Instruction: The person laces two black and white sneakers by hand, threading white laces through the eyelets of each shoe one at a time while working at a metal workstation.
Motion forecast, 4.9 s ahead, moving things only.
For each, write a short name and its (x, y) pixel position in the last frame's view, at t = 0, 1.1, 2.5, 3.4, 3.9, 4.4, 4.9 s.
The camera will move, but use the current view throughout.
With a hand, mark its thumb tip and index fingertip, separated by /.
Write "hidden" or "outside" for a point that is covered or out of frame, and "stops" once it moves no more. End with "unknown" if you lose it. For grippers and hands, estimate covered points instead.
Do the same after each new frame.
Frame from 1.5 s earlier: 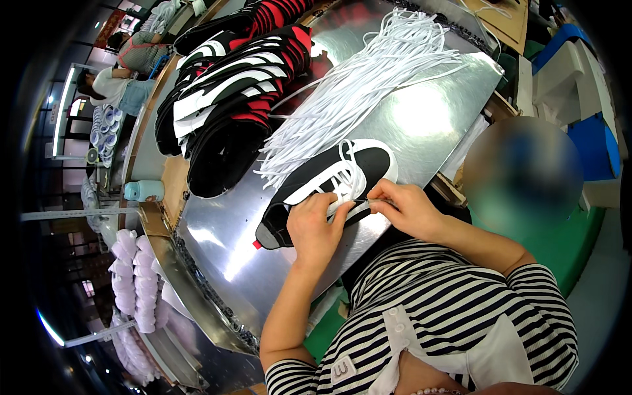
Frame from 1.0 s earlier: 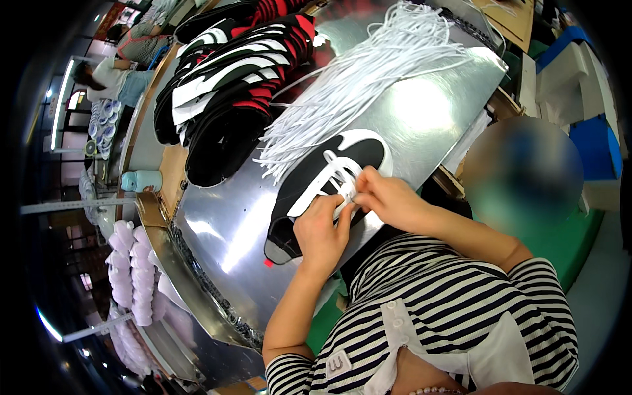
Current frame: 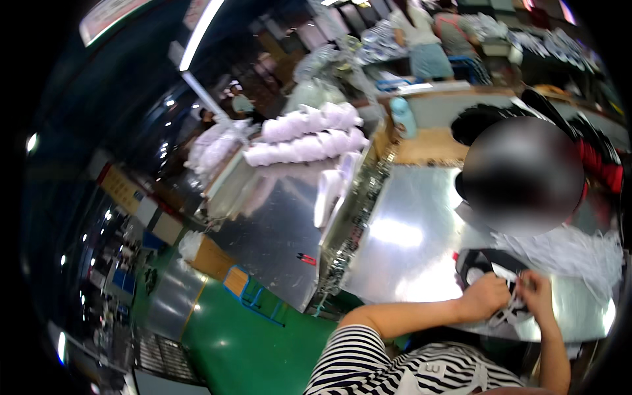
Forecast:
black and white sneaker upper: (504, 284) (498, 281) (487, 279) (487, 284) (490, 282) (491, 285) (498, 281)
white shoelace: (513, 290) (520, 291) (499, 294) (499, 292) (500, 292) (503, 290) (508, 288)
small metal awl: hidden (623, 222) hidden (518, 275) (516, 279) (532, 280) (524, 300)
left hand: (501, 307)/(500, 304) (487, 302)/(498, 284) (491, 286)/(487, 262) (489, 281)/(487, 258) (492, 281)/(480, 241) (491, 288)/(491, 253) (498, 270)/(496, 256)
right hand: (523, 279)/(522, 278) (615, 213)/(614, 212) (506, 288)/(508, 282) (512, 280)/(517, 271) (512, 281)/(515, 274) (516, 280)/(522, 269) (490, 307)/(491, 304)

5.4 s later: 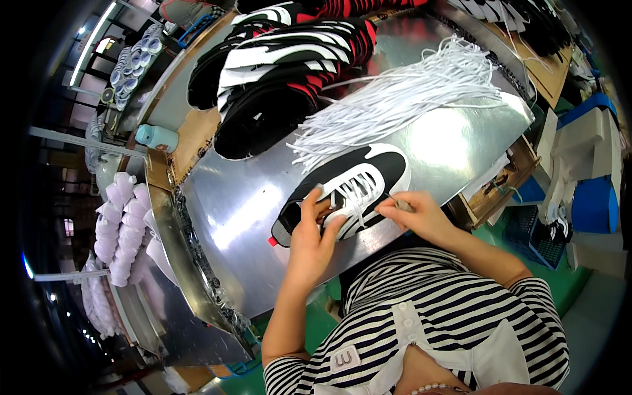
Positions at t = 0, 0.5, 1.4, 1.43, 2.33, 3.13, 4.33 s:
black and white sneaker upper: (341, 193) (340, 191) (341, 189) (340, 188) (342, 190) (351, 199) (350, 202)
small metal awl: (401, 205) (379, 206) (379, 204) (378, 202) (381, 210) (391, 157) (397, 163)
left hand: (341, 217)/(318, 190) (341, 214)/(334, 205) (353, 212)/(342, 201) (352, 213)/(343, 202) (354, 210)/(341, 204) (369, 226)/(361, 217) (345, 242)/(329, 227)
right hand: (381, 213)/(379, 214) (363, 212)/(367, 207) (362, 208)/(365, 205) (362, 207)/(364, 204) (371, 214)/(376, 207) (382, 165)/(380, 153) (393, 170)/(390, 163)

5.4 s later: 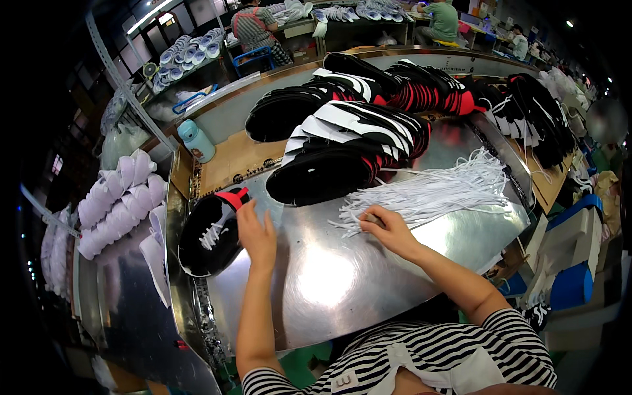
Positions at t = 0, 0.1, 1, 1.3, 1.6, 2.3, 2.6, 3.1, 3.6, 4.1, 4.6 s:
black and white sneaker upper: (318, 176) (318, 176) (322, 264) (352, 268) (355, 298) (351, 267) (364, 269) (359, 279) (358, 297) (346, 280) (352, 269)
white shoelace: hidden (351, 219) (414, 257) (441, 303) (352, 288) (374, 269) (380, 278) (390, 288) (380, 291) (372, 293) (375, 269)
small metal awl: (373, 218) (366, 216) (393, 291) (401, 317) (399, 299) (394, 267) (399, 275) (403, 266) (408, 257) (411, 248) (419, 246)
left hand: (270, 211)/(253, 202) (274, 189)/(261, 182) (390, 241)/(387, 227) (329, 240)/(326, 226) (311, 299)/(304, 283) (351, 257)/(361, 256) (364, 265)/(373, 266) (370, 277)/(371, 277) (379, 288)/(379, 273) (352, 278)/(352, 275) (356, 283)/(351, 274)
right hand: (362, 225)/(361, 220) (360, 228)/(351, 218) (410, 285)/(402, 287) (389, 337)/(375, 336) (361, 291)/(352, 285) (381, 269)/(377, 269) (385, 279)/(384, 281) (398, 281)/(398, 274) (378, 284)/(383, 271) (392, 264)/(393, 242) (396, 251)/(396, 247)

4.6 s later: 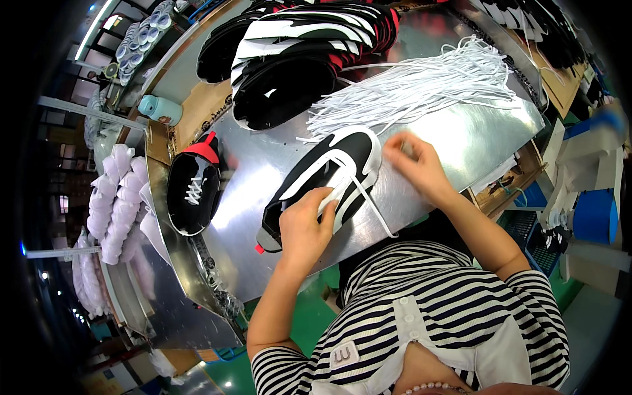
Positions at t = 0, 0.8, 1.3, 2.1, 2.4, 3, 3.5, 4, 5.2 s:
black and white sneaker upper: (321, 188) (336, 182) (335, 184) (338, 180) (337, 176) (337, 193) (324, 184) (337, 179) (329, 178)
white shoelace: (355, 184) (387, 186) (372, 166) (372, 166) (372, 162) (362, 160) (373, 197) (384, 188) (367, 195)
small metal awl: (407, 150) (398, 158) (377, 122) hidden hidden hidden (404, 148) (414, 145) (405, 162)
left hand: (335, 203)/(329, 193) (341, 199)/(338, 187) (364, 181)/(352, 184) (356, 168)/(348, 175) (356, 173)/(347, 177) (362, 192)/(362, 178) (350, 216)/(352, 199) (367, 191)/(374, 186) (340, 187)/(343, 185)
right hand: (377, 158)/(380, 154) (379, 170)/(377, 166) (362, 128)/(364, 120) (379, 185)/(383, 165) (378, 185)/(383, 165) (375, 185)/(376, 161) (389, 165)/(395, 141) (401, 157)/(396, 134) (405, 171)/(388, 153)

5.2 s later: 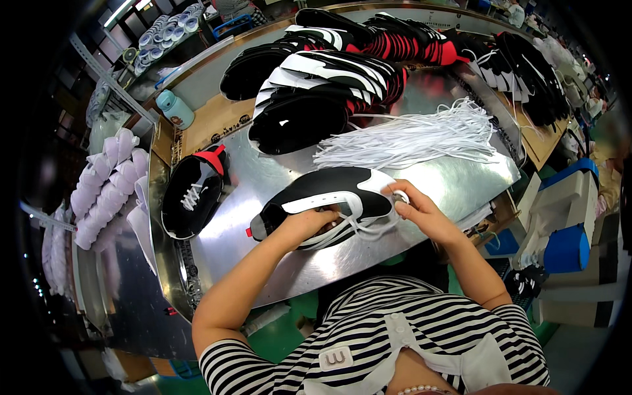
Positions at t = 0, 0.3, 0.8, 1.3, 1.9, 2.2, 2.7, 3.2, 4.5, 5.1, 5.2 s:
black and white sneaker upper: (329, 205) (318, 214) (328, 211) (332, 216) (338, 219) (337, 210) (333, 209) (341, 200) (337, 214) (336, 225) (337, 225)
white shoelace: (360, 225) (361, 237) (360, 238) (361, 239) (361, 230) (340, 219) (311, 211) (363, 211) (365, 228) (365, 236) (367, 234)
small metal awl: (398, 198) (449, 223) (398, 188) (405, 200) (404, 193) (404, 190) (400, 190) (378, 190) hidden hidden hidden
left hand: (336, 216)/(338, 215) (334, 223)/(336, 221) (320, 206)/(318, 206) (351, 228)/(351, 228) (343, 215)/(343, 215) (245, 216)/(245, 214) (229, 230)/(228, 228) (351, 200)/(346, 191) (341, 211)/(341, 222) (344, 221)/(346, 233) (344, 221)/(346, 228)
right hand: (398, 205)/(384, 190) (442, 237)/(436, 203) (381, 195)/(381, 184) (385, 207)/(387, 190) (387, 201)/(386, 200) (386, 193)/(385, 187) (385, 193)/(390, 185) (361, 197)/(359, 195) (361, 212)/(367, 208) (365, 214)/(367, 212) (363, 195)/(363, 192)

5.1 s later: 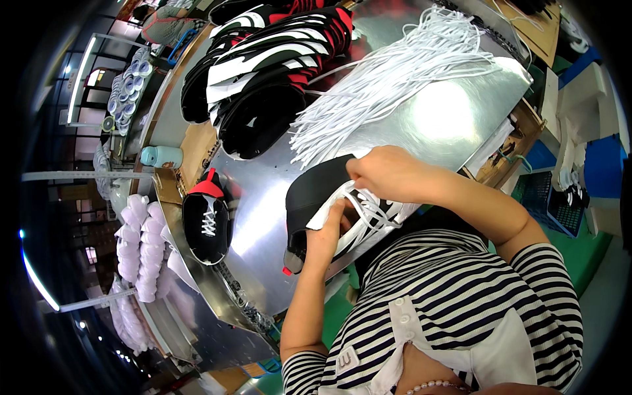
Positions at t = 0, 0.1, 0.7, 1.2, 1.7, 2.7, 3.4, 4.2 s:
black and white sneaker upper: (334, 207) (333, 208) (338, 211) (335, 212) (341, 204) (344, 202) (347, 214) (346, 213)
white shoelace: (367, 208) (367, 208) (365, 207) (357, 205) (358, 202) (338, 218) (360, 214) (373, 216)
small metal awl: hidden hidden hidden (343, 155) (375, 213) hidden (352, 163) (360, 184)
left hand: (340, 200)/(349, 209) (340, 201)/(346, 205) (255, 250)/(250, 229) (349, 235)/(344, 232) (346, 220)/(330, 216) (360, 230)/(351, 232) (367, 237)/(352, 231) (356, 209)/(332, 196)
right hand: (358, 186)/(362, 181) (347, 168)/(348, 164) (343, 167)/(346, 159) (344, 160)/(342, 153) (371, 220)/(366, 205) (358, 215)/(353, 207) (341, 176)/(332, 165) (350, 198)/(351, 192)

